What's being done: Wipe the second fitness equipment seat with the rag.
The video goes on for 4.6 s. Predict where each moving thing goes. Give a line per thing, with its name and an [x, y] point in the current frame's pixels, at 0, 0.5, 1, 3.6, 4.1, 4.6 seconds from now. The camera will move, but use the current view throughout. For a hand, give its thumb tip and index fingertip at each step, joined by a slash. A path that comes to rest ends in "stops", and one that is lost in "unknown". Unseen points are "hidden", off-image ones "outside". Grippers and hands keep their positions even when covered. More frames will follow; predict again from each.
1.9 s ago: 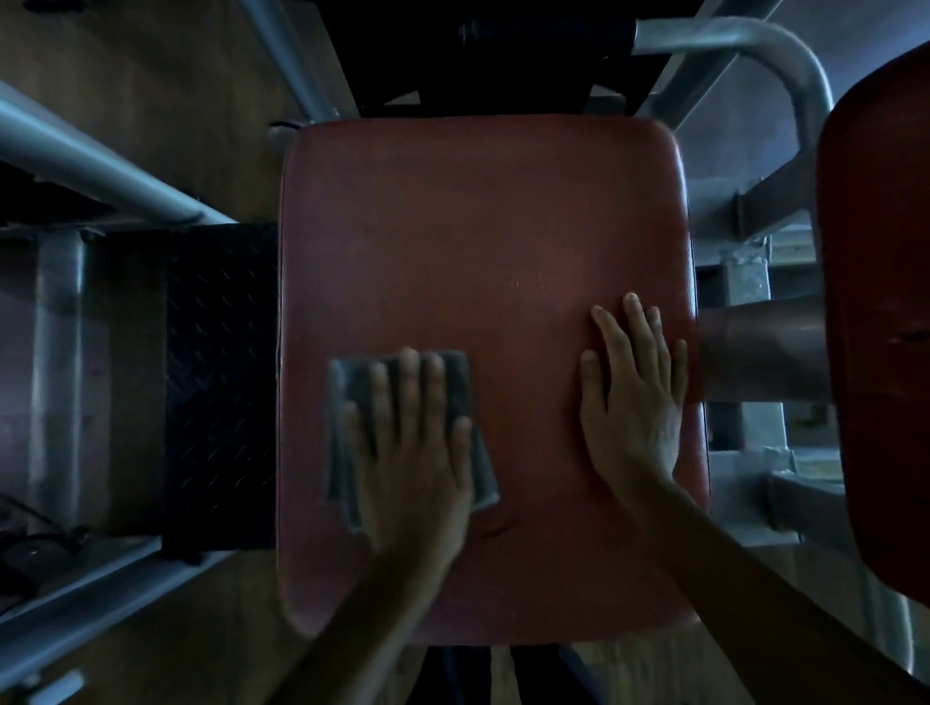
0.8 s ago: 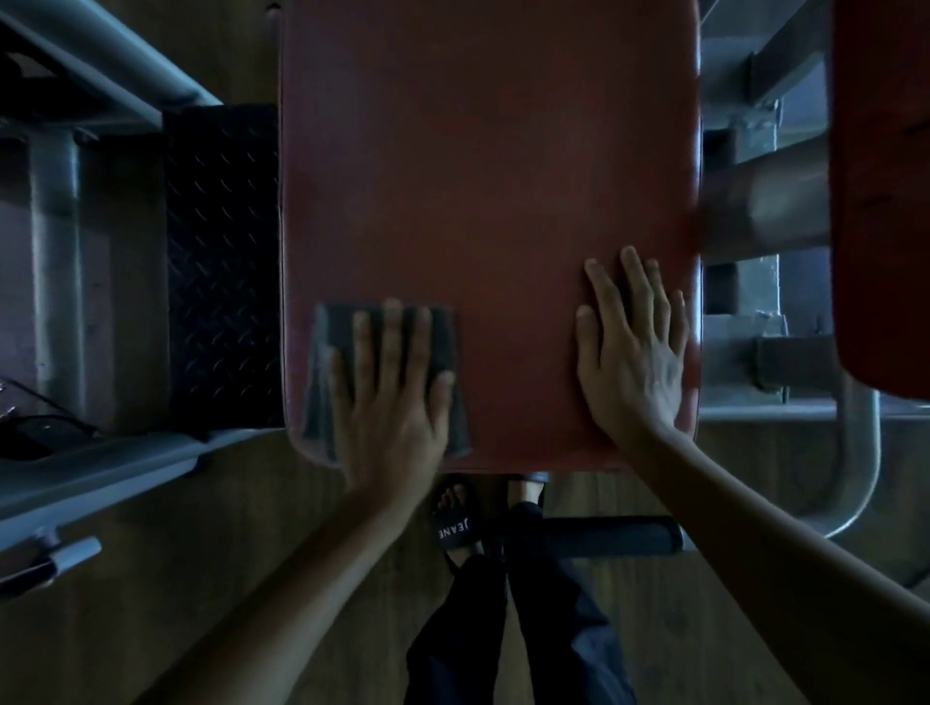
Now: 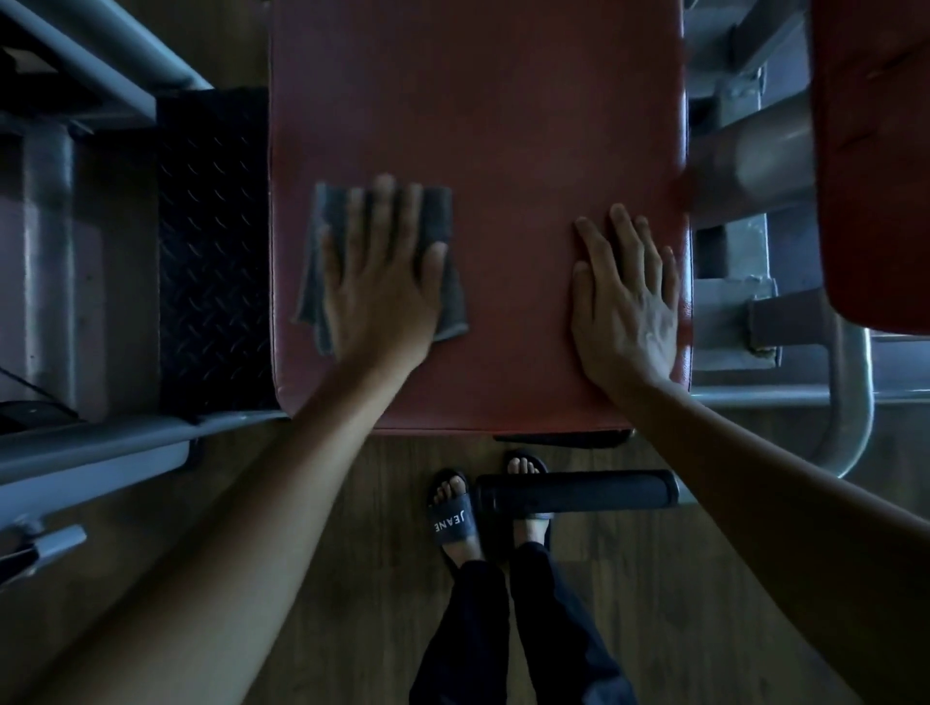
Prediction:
folded gray rag: [382, 266] [320, 308] [331, 289] outside [300, 43] [299, 82]
left hand: [428, 247]/[394, 193] [353, 277]/[298, 235] [385, 276]/[346, 222] outside [280, 1]/outside [284, 69]/[290, 32]
right hand: [589, 265]/[591, 218] [483, 260]/[482, 216] [459, 254]/[464, 204] [369, 62]/[382, 18] [363, 62]/[374, 16] [326, 166]/[339, 124]

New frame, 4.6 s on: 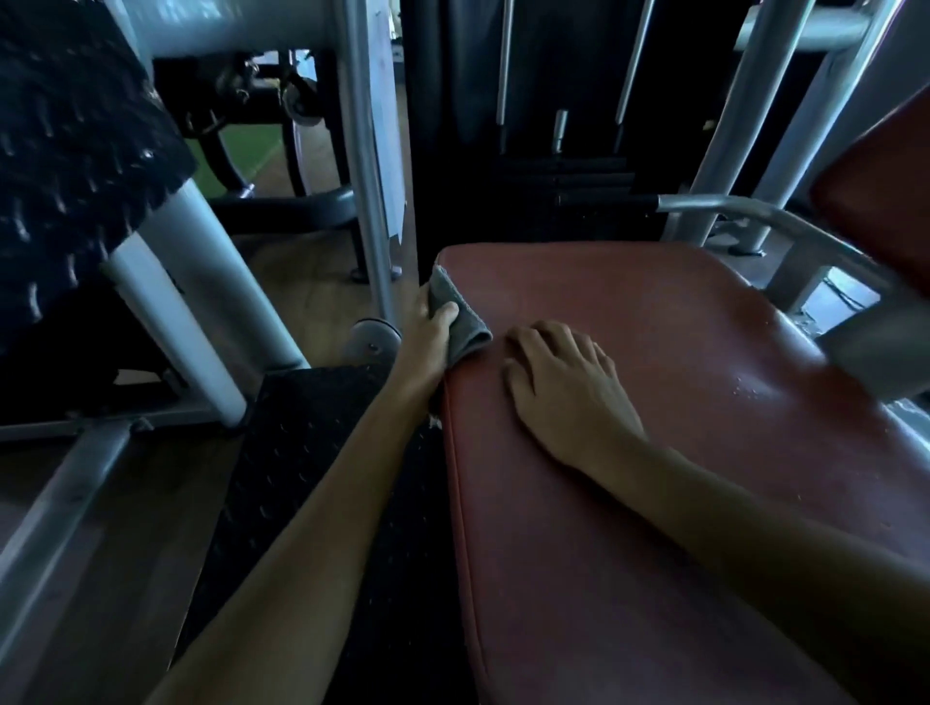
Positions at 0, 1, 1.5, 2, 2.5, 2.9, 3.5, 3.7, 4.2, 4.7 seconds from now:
folded gray rag: [456, 320] [469, 457] [479, 524] [464, 405] [460, 401] [474, 459] [473, 481] [459, 368] [472, 470] [491, 589]
left hand: [450, 309]/[456, 287] [465, 430]/[447, 382] [475, 489]/[449, 426] [454, 392]/[447, 362] [447, 386]/[443, 362] [459, 429]/[443, 385] [448, 452]/[434, 401] [439, 352]/[439, 323] [452, 441]/[441, 398] [462, 559]/[440, 479]
right hand: [508, 362]/[510, 336] [565, 485]/[564, 428] [564, 487]/[560, 428] [509, 400]/[516, 367] [511, 397]/[516, 365] [507, 402]/[508, 367] [500, 422]/[495, 378] [504, 419]/[500, 377] [503, 420]/[495, 379] [553, 487]/[549, 428]

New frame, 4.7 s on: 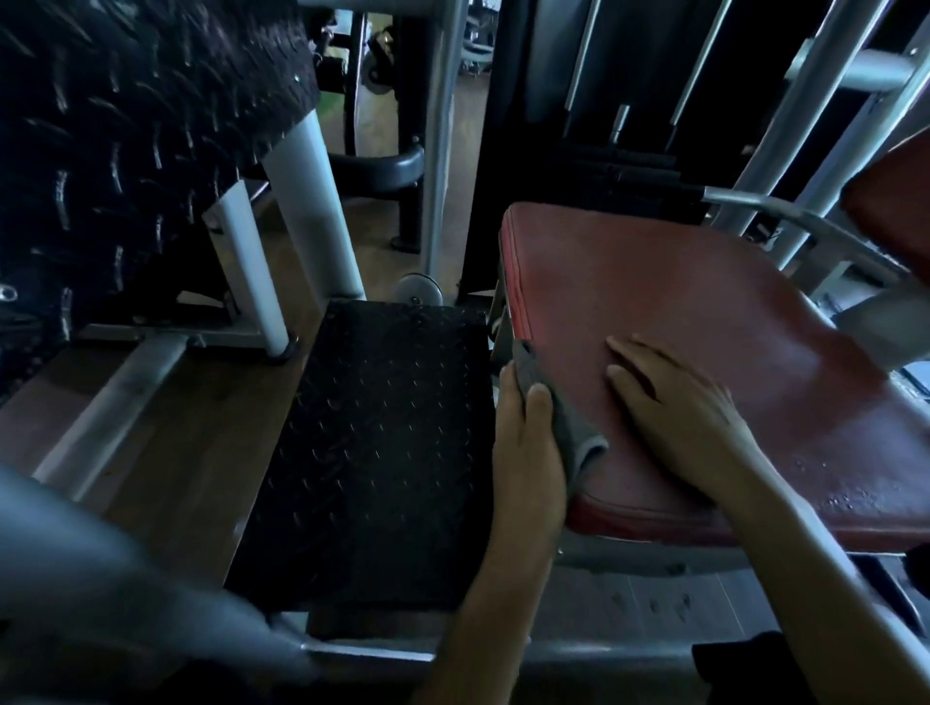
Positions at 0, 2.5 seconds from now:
folded gray rag: [562, 422] [776, 501]
left hand: [554, 383]/[523, 351] [670, 366]/[681, 349]
right hand: [614, 363]/[609, 330] [764, 476]/[871, 571]

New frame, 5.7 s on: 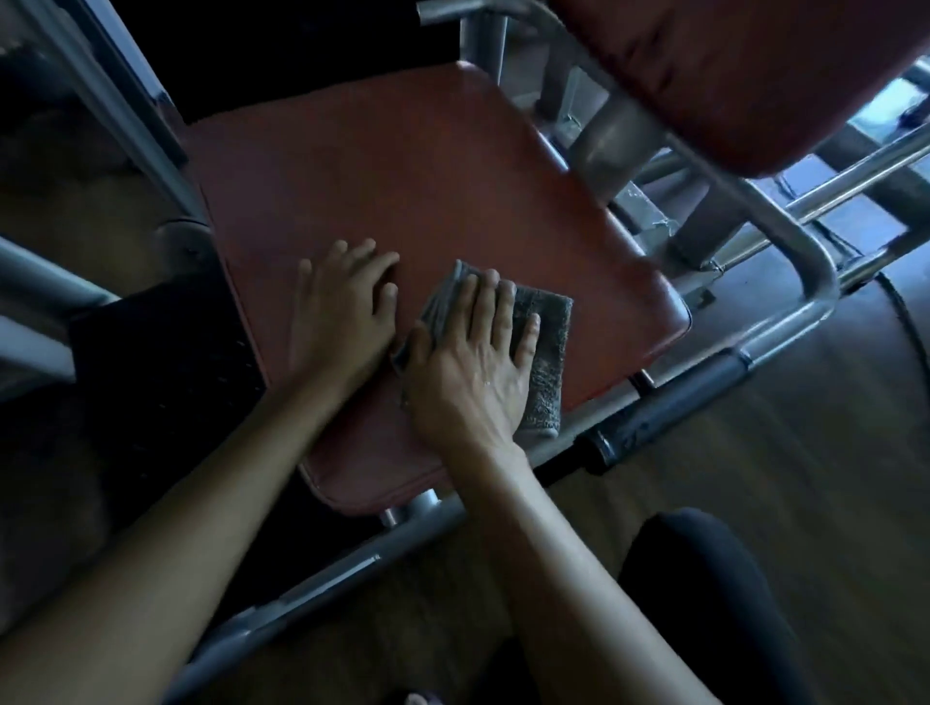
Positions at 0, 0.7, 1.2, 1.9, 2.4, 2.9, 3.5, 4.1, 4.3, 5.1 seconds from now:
folded gray rag: [491, 349] [573, 225] [620, 268] [559, 182] [538, 159] [519, 137] [512, 256] [495, 250] [495, 253] [402, 154]
left hand: [385, 284]/[386, 251] [455, 230]/[445, 205] [504, 217]/[493, 188] [473, 168]/[460, 146] unknown
right hand: [423, 318]/[474, 269] [520, 214]/[546, 182] [584, 225]/[634, 218] [523, 157]/[567, 144] unknown

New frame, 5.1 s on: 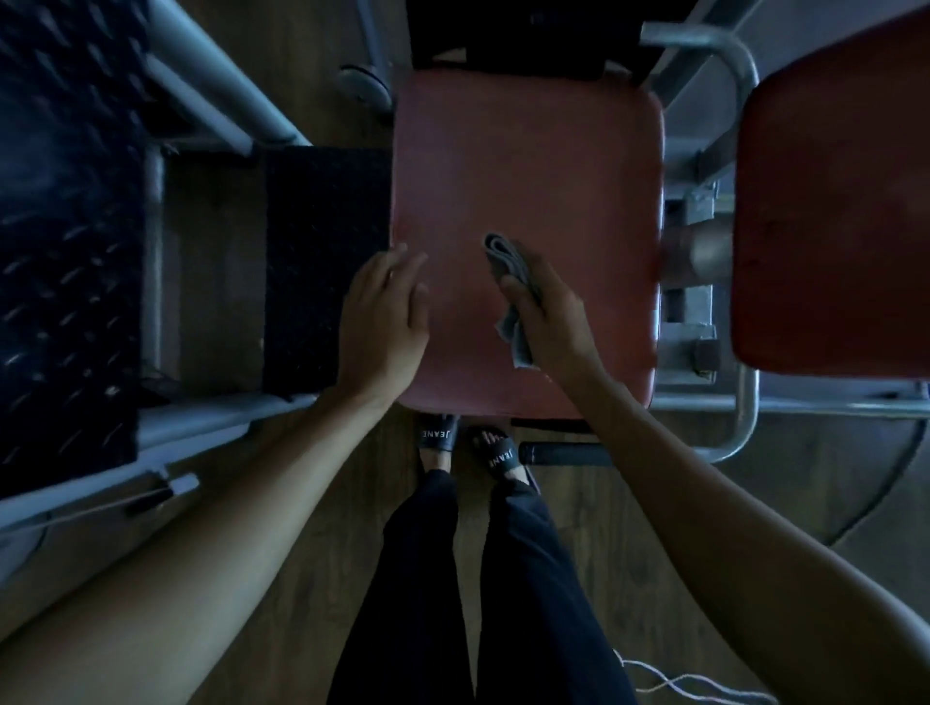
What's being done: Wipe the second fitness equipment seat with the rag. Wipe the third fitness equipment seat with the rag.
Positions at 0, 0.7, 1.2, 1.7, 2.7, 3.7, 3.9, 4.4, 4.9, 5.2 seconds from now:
folded gray rag: [510, 295] outside outside outside outside outside outside outside outside outside
left hand: [418, 283]/[419, 254] outside outside outside outside outside outside outside outside outside
right hand: [512, 280]/[506, 251] outside outside outside outside outside outside outside outside outside

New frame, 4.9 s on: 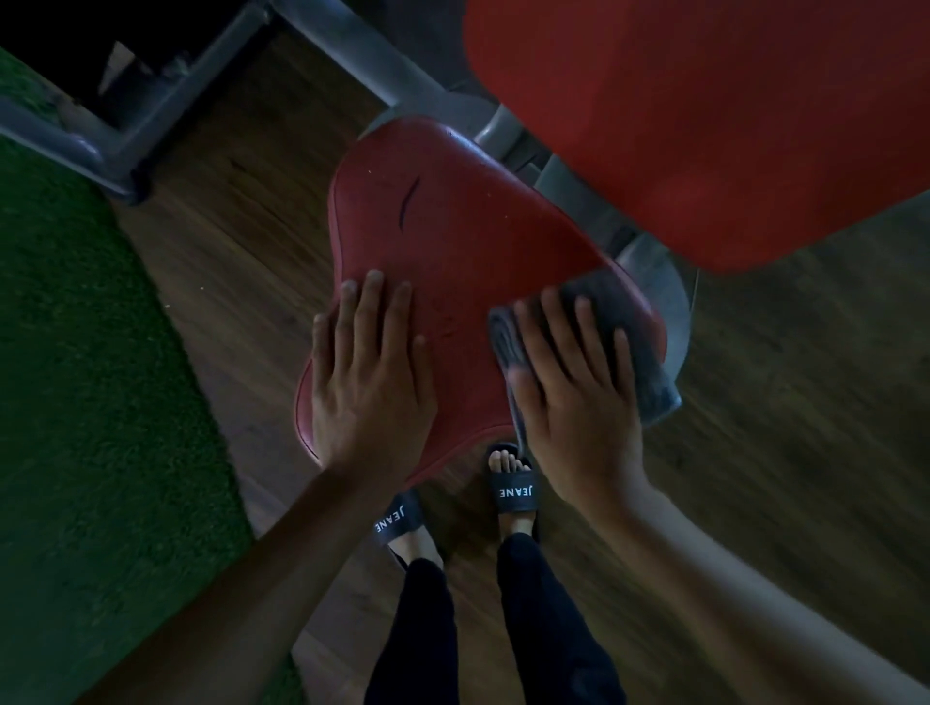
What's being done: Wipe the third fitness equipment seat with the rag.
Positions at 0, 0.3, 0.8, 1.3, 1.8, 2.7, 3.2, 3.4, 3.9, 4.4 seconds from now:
folded gray rag: [581, 356] [589, 353] [608, 338] [578, 369] [594, 335] [477, 242] [474, 215] [483, 250] [467, 215] [474, 256]
left hand: [410, 334]/[390, 283] [410, 336]/[390, 285] [410, 334]/[390, 286] [411, 333]/[391, 284] [407, 332]/[387, 284] [405, 337]/[373, 292] [406, 336]/[375, 292] [405, 340]/[375, 292] [401, 362]/[364, 312] [398, 363]/[361, 314]
right hand: [524, 367]/[532, 308] [533, 357]/[542, 301] [556, 333]/[570, 279] [518, 389]/[525, 326] [540, 318]/[552, 268] [428, 247]/[415, 198] [426, 213]/[424, 161] [433, 268]/[423, 210] [404, 212]/[415, 154] [417, 270]/[420, 212]

